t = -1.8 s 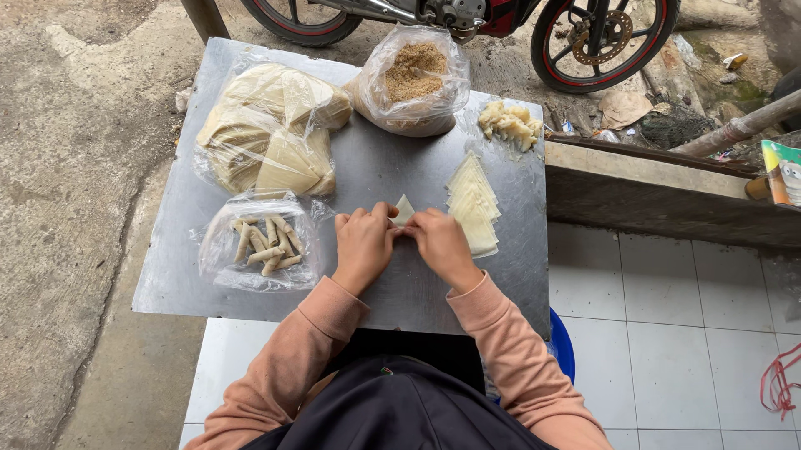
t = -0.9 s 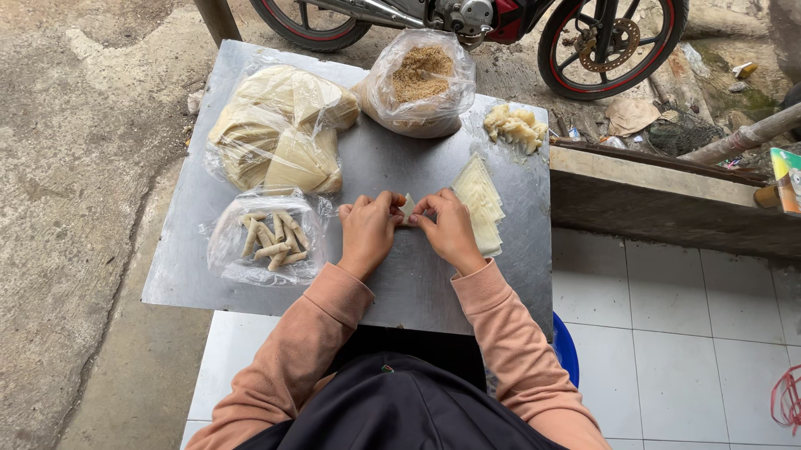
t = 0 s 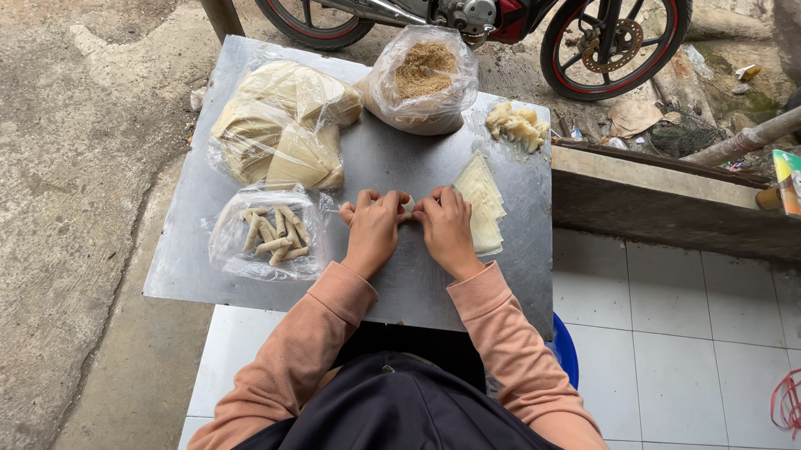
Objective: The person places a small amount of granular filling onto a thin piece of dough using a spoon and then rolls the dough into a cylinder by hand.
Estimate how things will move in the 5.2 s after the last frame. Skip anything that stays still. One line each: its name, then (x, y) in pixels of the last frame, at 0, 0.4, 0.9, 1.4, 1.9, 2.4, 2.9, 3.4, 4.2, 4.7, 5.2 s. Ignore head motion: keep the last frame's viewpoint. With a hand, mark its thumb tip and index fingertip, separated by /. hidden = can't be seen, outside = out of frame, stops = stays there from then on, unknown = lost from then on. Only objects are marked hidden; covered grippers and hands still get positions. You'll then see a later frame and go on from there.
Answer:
thin triangular dough wrapper: (408, 211) (407, 209) (409, 209) (276, 234) hidden hidden hidden hidden hidden hidden hidden
thin triangular dough wrapper: hidden hidden (471, 238) (478, 224) (421, 242) stops
small clear plastic spoon: hidden hidden hidden hidden hidden (443, 84) (440, 79) (456, 75) (469, 204) (444, 245) (447, 250)
left hand: (404, 213)/(404, 201) (401, 199)/(385, 169) (409, 214)/(409, 190) (285, 241)/(265, 225) (271, 232)/(254, 217) (406, 245)/(405, 216) (398, 250)/(394, 225) stops
right hand: (416, 212)/(417, 212) (408, 194)/(419, 189) (452, 224)/(468, 213) (469, 232)/(472, 232) (435, 191)/(441, 176) (452, 78)/(451, 76) (460, 69)/(446, 78) (487, 68)/(468, 73) (517, 198)/(499, 199) (476, 245)/(462, 245) (476, 259)/(465, 257)

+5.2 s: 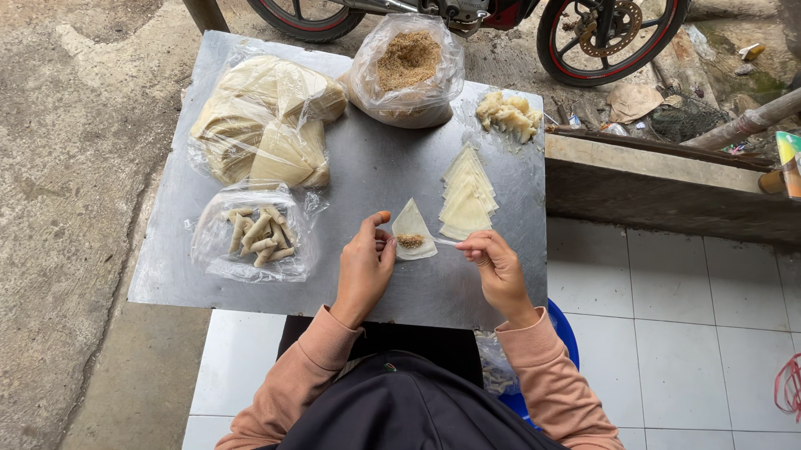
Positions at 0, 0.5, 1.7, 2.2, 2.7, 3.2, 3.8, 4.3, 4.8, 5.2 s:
thin triangular dough wrapper: (412, 236) (413, 236) (416, 232) (413, 230) (413, 223) (406, 218) stops
small clear plastic spoon: (441, 241) (456, 74) hidden hidden hidden hidden hidden hidden hidden hidden
left hand: (394, 240)/(386, 215) (395, 240)/(392, 216) (404, 249)/(404, 215) (406, 250)/(406, 214) (405, 245)/(411, 219) (402, 229)/(401, 203) (404, 232)/(402, 213) (402, 229)/(406, 211) (401, 219)/(399, 198) (402, 224)/(403, 207)
right hand: (471, 250)/(459, 247) (507, 82)/(489, 78) (435, 246)/(440, 243) (425, 240)/(420, 231) (411, 258)/(410, 239) (414, 228)/(419, 222) (415, 232)/(418, 231) (413, 235)/(416, 230) (416, 218)/(420, 216) (413, 226)/(416, 221)

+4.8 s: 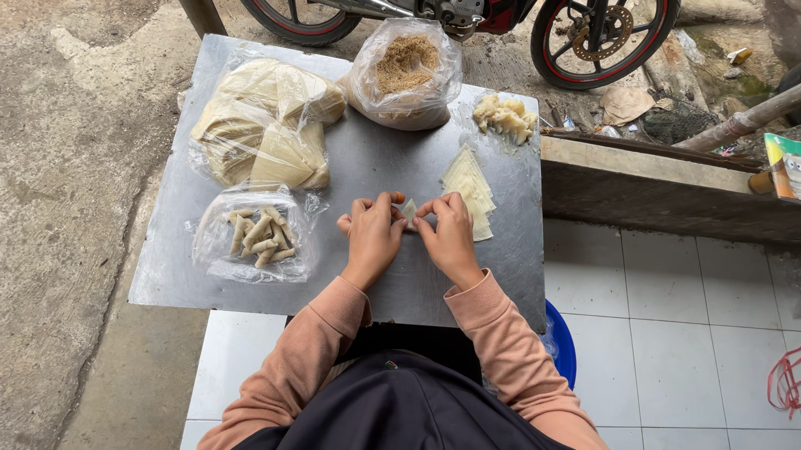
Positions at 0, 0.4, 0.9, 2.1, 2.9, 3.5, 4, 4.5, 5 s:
thin triangular dough wrapper: (408, 219) (407, 220) (410, 219) (276, 238) hidden hidden hidden hidden hidden
thin triangular dough wrapper: hidden hidden hidden (464, 208) (395, 235) (400, 238) stops
small clear plastic spoon: hidden hidden hidden hidden hidden (429, 67) (450, 104) (425, 234) (425, 251)
left hand: (402, 221)/(400, 201) (403, 226)/(404, 209) (405, 221)/(409, 206) (287, 239)/(256, 210) (377, 246)/(365, 213) (377, 242)/(373, 211) (375, 248)/(360, 212) (377, 256)/(364, 221) (377, 251)/(363, 219)
right hand: (417, 220)/(421, 218) (414, 229)/(416, 224) (415, 225)/(417, 220) (457, 222)/(460, 221) (444, 103)/(463, 87) (459, 55)/(444, 62) (502, 97)/(483, 102) (456, 226)/(443, 227) (451, 261)/(442, 254)

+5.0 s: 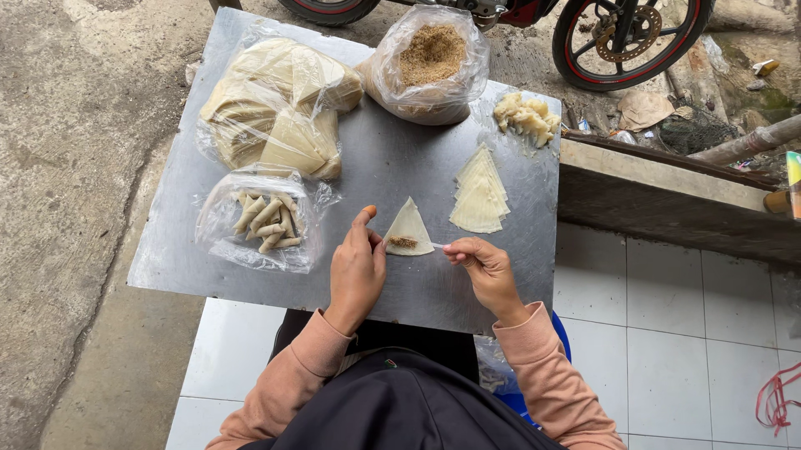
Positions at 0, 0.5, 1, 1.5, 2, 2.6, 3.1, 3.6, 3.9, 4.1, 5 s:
thin triangular dough wrapper: (407, 234) (407, 234) (408, 229) (408, 231) (407, 221) (407, 216) (403, 217) (403, 212) stops
small clear plastic spoon: (432, 245) (472, 161) (454, 60) stops
left hand: (383, 242)/(370, 209) (389, 238)/(376, 207) (387, 237)/(387, 204) (399, 237)/(393, 203) (398, 242)/(398, 204) (396, 238)/(405, 207) (394, 220)/(404, 195) (401, 223)/(390, 196) (396, 224)/(400, 200) (398, 221)/(399, 201) (397, 214)/(399, 191)
right hand: (457, 256)/(448, 249) (514, 177)/(500, 170) (444, 155)/(461, 134) (426, 241)/(429, 240) (412, 245)/(409, 231) (405, 244)/(403, 233) (412, 226)/(413, 221) (406, 225)/(414, 222) (408, 228)/(413, 223) (409, 225)/(413, 222) (408, 215)/(413, 210)

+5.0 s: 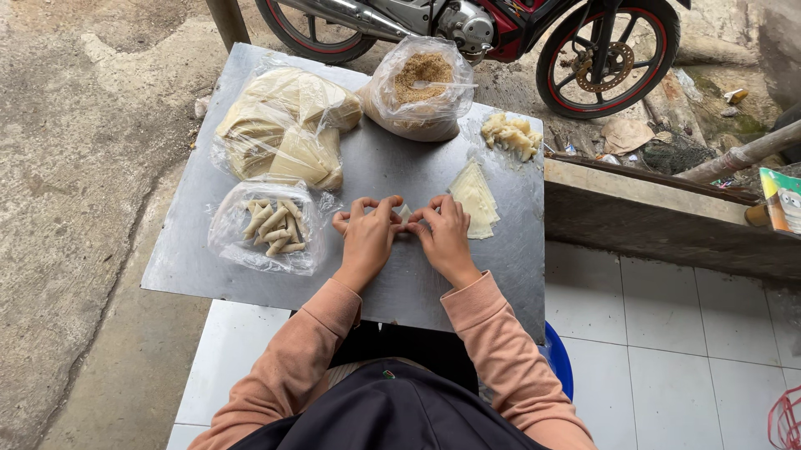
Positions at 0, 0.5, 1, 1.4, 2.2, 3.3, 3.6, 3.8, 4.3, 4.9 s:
thin triangular dough wrapper: (403, 219) (403, 216) (405, 197) (319, 226) hidden hidden hidden hidden hidden hidden
thin triangular dough wrapper: hidden hidden hidden (470, 208) (417, 233) stops
small clear plastic spoon: (446, 85) (446, 85) (446, 85) (446, 85) (446, 85) (451, 78) (468, 131) (456, 212) (437, 237) (474, 178)
left hand: (397, 222)/(399, 201) (394, 207)/(374, 170) (406, 203)/(402, 166) (324, 230)/(300, 205) (362, 226)/(351, 202) (400, 241)/(393, 215) (400, 242)/(391, 214) (399, 240)/(391, 214) (399, 238)/(389, 212) (398, 237)/(396, 211)
right hand: (408, 223)/(413, 219) (406, 204)/(416, 200) (444, 214)/(453, 204) (458, 220)/(464, 218) (411, 209)/(424, 189) (484, 77)/(468, 78) (516, 137)/(498, 137) (491, 211)/(476, 210) (461, 243)/(454, 242) (508, 189)/(498, 185)

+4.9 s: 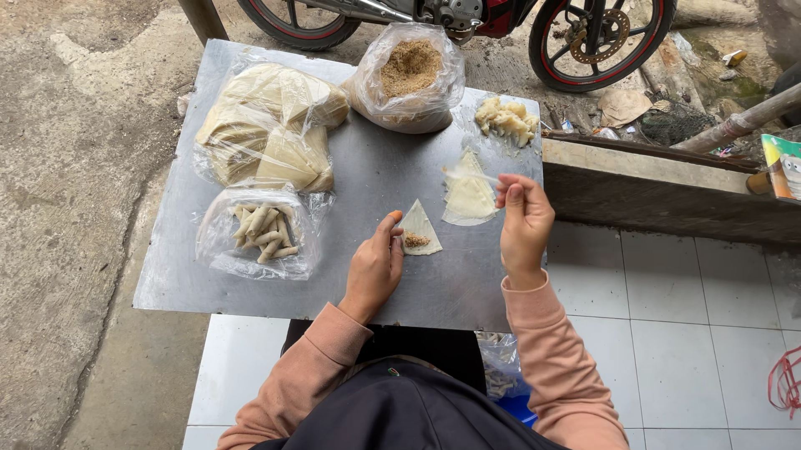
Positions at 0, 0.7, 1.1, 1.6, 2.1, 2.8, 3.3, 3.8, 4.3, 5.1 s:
thin triangular dough wrapper: (417, 234) (423, 235) (422, 233) (420, 232) (418, 224) (413, 220) (420, 219) (422, 221) (417, 217) (423, 199)
left hand: (399, 240)/(396, 213) (413, 244)/(410, 218) (412, 244)/(411, 217) (411, 244)/(410, 218) (409, 250)/(417, 222) (418, 235)/(405, 202) (408, 234)/(419, 211) (409, 229)/(420, 208) (411, 219)/(409, 201) (416, 174)/(401, 146)
right hand: (512, 185)/(500, 181) (461, 210)/(465, 204) (439, 246)/(444, 247) (425, 241)/(424, 232) (420, 248)/(416, 238) (413, 234)/(425, 229) (423, 236)/(424, 237) (423, 233)/(428, 228) (422, 223)/(427, 220) (427, 174)/(437, 173)

